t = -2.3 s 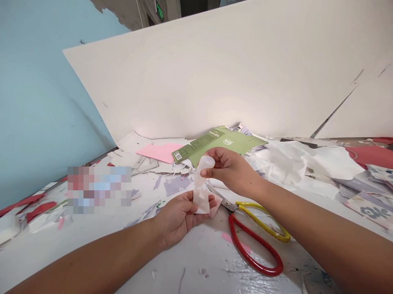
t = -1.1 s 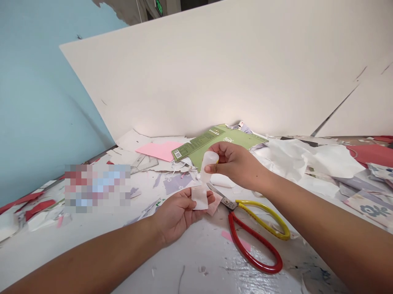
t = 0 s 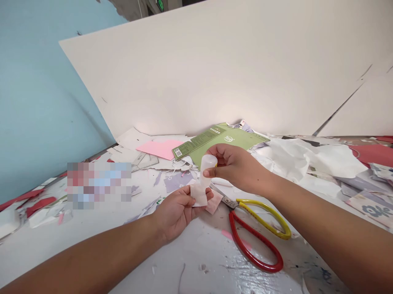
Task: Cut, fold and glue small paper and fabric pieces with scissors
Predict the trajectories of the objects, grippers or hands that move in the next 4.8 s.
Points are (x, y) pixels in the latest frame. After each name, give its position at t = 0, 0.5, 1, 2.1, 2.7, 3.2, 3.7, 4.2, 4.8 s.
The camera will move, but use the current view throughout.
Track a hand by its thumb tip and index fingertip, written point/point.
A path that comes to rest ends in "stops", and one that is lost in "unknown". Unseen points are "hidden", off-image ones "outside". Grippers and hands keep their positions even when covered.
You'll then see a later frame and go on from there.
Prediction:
small translucent glue bottle: (208, 166) (207, 168) (206, 171) (201, 175) (199, 177) (198, 176) (198, 177) (201, 172) (201, 170)
left hand: (198, 203)/(205, 189) (198, 202)/(205, 187) (198, 202)/(205, 187) (193, 192)/(203, 185) (185, 180)/(203, 184) (186, 180)/(203, 184) (186, 180)/(202, 182) (191, 188)/(205, 187) (192, 189)/(204, 189)
right hand: (205, 173)/(209, 164) (203, 177)/(207, 169) (203, 180)/(206, 170) (199, 185)/(201, 175) (195, 187)/(197, 178) (195, 187)/(199, 175) (195, 187)/(198, 177) (197, 180)/(200, 168) (197, 178)/(202, 164)

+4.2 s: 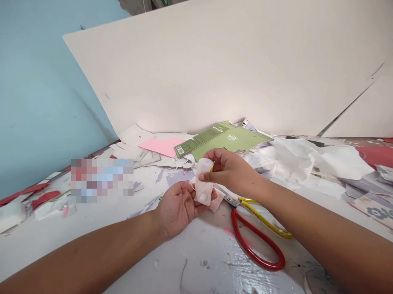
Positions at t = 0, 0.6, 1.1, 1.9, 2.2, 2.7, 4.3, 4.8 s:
small translucent glue bottle: (204, 169) (205, 168) (206, 166) (211, 159) (211, 158) (212, 158) (218, 150) (247, 136)
left hand: (194, 185)/(208, 185) (195, 186)/(207, 187) (196, 187)/(208, 189) (196, 191)/(212, 188) (196, 191)/(212, 190) (204, 207)/(213, 192) (207, 204)/(213, 196) (206, 206)/(206, 197)
right hand: (201, 177)/(204, 165) (201, 175)/(206, 161) (202, 173)/(206, 159) (208, 157)/(213, 151) (209, 156)/(214, 151) (209, 156)/(214, 150) (220, 141)/(226, 142) (239, 139)/(242, 135)

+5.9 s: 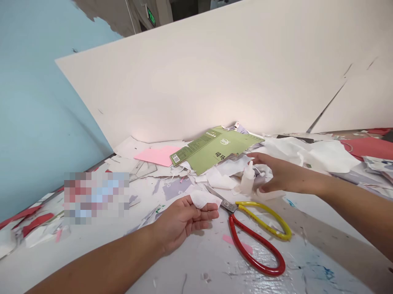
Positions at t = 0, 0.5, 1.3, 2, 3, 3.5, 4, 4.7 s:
small white fabric square: (202, 198) (203, 199) (205, 204) (213, 210) (202, 217) (204, 220) (191, 224) hidden
left hand: (203, 215)/(205, 204) (203, 222)/(211, 204) (202, 230)/(215, 207) (199, 221)/(208, 204) (193, 205)/(199, 207) (194, 211)/(197, 213) (188, 207)/(189, 213) (196, 198)/(199, 201)
right hand: (261, 187)/(248, 157) (252, 185)/(242, 155) (208, 191)/(200, 197) (215, 194)/(215, 205) (201, 204)/(202, 195) (203, 204)/(205, 192) (228, 202)/(220, 200) (248, 213)/(241, 212)

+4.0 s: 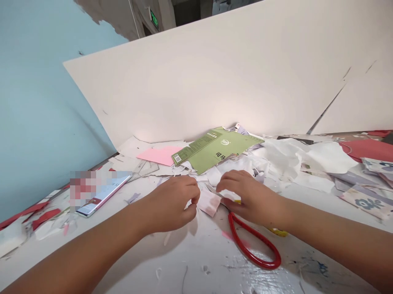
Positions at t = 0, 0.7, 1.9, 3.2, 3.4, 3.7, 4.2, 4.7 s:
small white fabric square: (193, 219) hidden hidden hidden hidden hidden (205, 195) (205, 196)
left hand: (190, 203)/(191, 209) (197, 195)/(200, 198) (204, 194)/(207, 199) (204, 193)/(203, 199) (206, 194)/(204, 200) (198, 185)/(199, 188) (198, 196)/(190, 197) (197, 196)/(190, 197)
right hand: (228, 199)/(220, 197) (247, 210)/(240, 209) (241, 210)/(233, 208) (219, 197)/(224, 204) stops

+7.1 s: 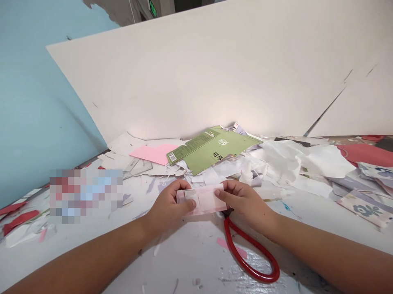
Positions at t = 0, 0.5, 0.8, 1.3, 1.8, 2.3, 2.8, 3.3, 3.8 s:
folded pale pink paper: (202, 200) (195, 199) (195, 201) (197, 200) (194, 198) (195, 196) (197, 195) stops
left hand: (194, 201)/(189, 194) (198, 198)/(186, 184) (197, 198)/(186, 185) (199, 202)/(188, 184) (198, 201)/(186, 181) (197, 199)/(185, 179) (198, 200)/(186, 180) (204, 202)/(187, 177) (204, 203)/(189, 179)
right hand: (215, 189)/(219, 197) (213, 189)/(218, 204) (212, 192)/(216, 204) (212, 195)/(215, 203) (211, 196)/(213, 201) (210, 197)/(213, 197) (210, 203)/(210, 195) (208, 204)/(211, 194) (208, 204)/(211, 190)

